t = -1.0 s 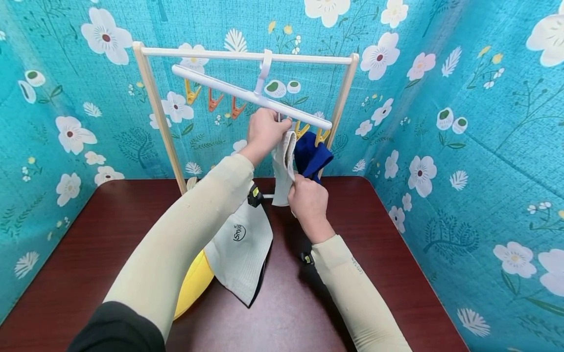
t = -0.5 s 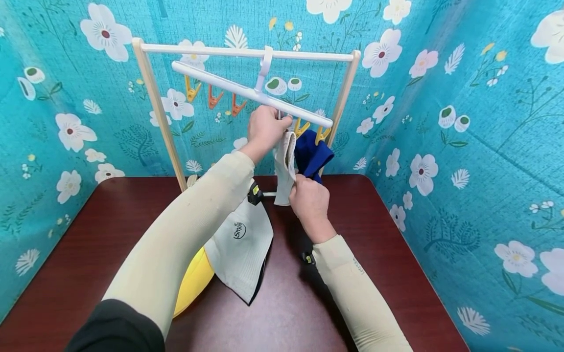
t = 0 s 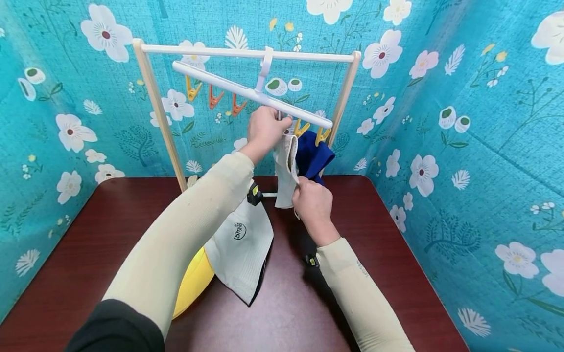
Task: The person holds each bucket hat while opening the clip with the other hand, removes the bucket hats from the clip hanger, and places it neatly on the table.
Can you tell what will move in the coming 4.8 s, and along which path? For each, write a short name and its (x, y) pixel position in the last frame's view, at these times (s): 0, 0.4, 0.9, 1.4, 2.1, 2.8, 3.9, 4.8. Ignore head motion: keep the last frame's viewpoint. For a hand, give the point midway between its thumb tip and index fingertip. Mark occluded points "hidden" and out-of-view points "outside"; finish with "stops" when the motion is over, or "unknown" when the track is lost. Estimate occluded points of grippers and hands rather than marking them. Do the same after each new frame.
cream bucket hat: (286, 171) (289, 173) (291, 176) (293, 177) (294, 178) (295, 179) stops
left hand: (290, 123) (290, 124) (289, 126) (287, 126) (288, 121) (267, 116) (241, 161) (223, 210)
right hand: (306, 189) (309, 191) (311, 195) (314, 194) (317, 197) (319, 199) stops

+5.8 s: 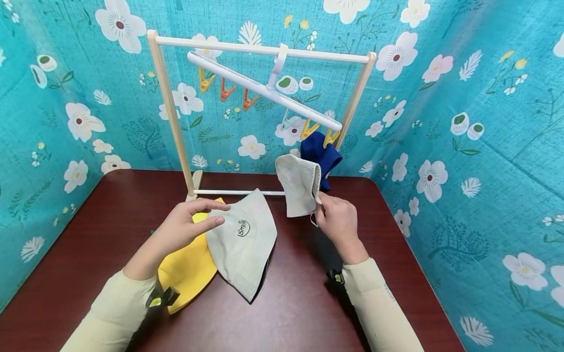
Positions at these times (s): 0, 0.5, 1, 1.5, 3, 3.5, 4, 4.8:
cream bucket hat: (299, 184) (298, 184) (291, 188) (283, 196) (272, 226) (274, 228) (276, 232) (277, 234)
left hand: (230, 214) (231, 219) (223, 221) stops
right hand: (324, 201) (324, 200) (316, 201) (309, 206) (299, 215) (303, 216) (304, 222) (307, 232)

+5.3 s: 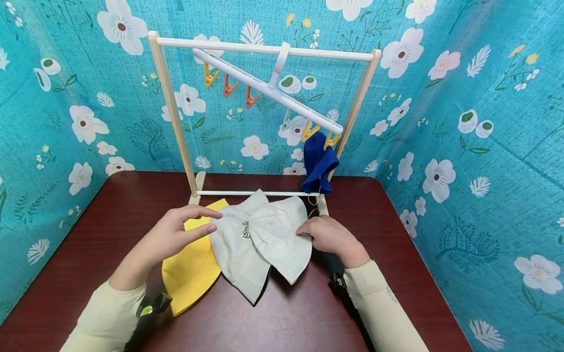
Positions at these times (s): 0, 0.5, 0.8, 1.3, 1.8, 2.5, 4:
left hand: (222, 222) (222, 223) (222, 224) (223, 225) (223, 226) (224, 221) (285, 192)
right hand: (311, 235) (313, 238) (313, 239) (315, 238) (318, 233) (327, 223) (330, 210)

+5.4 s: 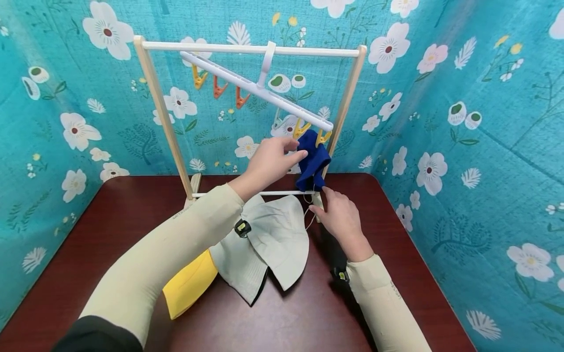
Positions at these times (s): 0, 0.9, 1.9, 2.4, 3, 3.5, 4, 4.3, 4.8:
dark blue bucket hat: (314, 161) (314, 161) (318, 164) (319, 165) (321, 168) (322, 168) (320, 169) (314, 173) (314, 173)
white clip hanger with colored clips: (260, 92) (260, 92) (260, 91) (259, 93) (264, 93) (261, 95) (259, 93) (250, 92) (248, 93)
left hand: (308, 149) (323, 138) (327, 139) (330, 137) (339, 142) (335, 140) (334, 139) (330, 137) (328, 135)
right hand: (322, 197) (320, 194) (309, 183) (317, 190) (315, 189) (317, 194) (317, 188) (324, 186) (325, 176)

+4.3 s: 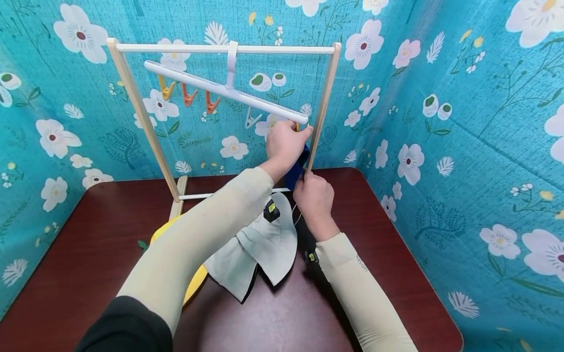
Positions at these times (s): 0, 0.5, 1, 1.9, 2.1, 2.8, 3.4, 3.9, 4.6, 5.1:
dark blue bucket hat: (298, 169) (298, 169) (297, 169) (300, 168) (301, 168) (301, 170) (302, 171) (303, 172) (306, 173) (309, 175)
right hand: (309, 181) (309, 171) (310, 170) (314, 173) (314, 175) (315, 178) (317, 182) (320, 185) (328, 181) (335, 180)

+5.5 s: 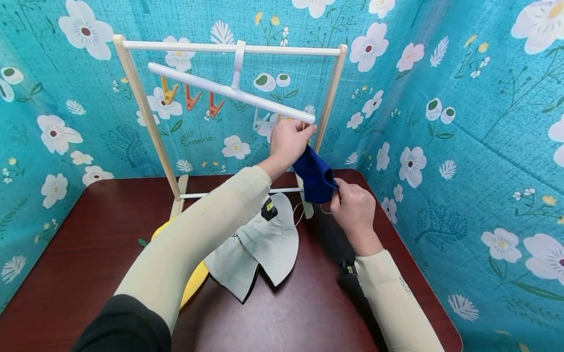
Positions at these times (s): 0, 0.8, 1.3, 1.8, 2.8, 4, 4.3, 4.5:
dark blue bucket hat: (316, 177) (325, 176) (336, 173) (342, 171) (349, 169) stops
left hand: (313, 133) (313, 133) (311, 136) (311, 136) (320, 132) (290, 157) (280, 163) (274, 168)
right hand: (340, 182) (357, 183) (370, 188) (376, 189) (381, 189) stops

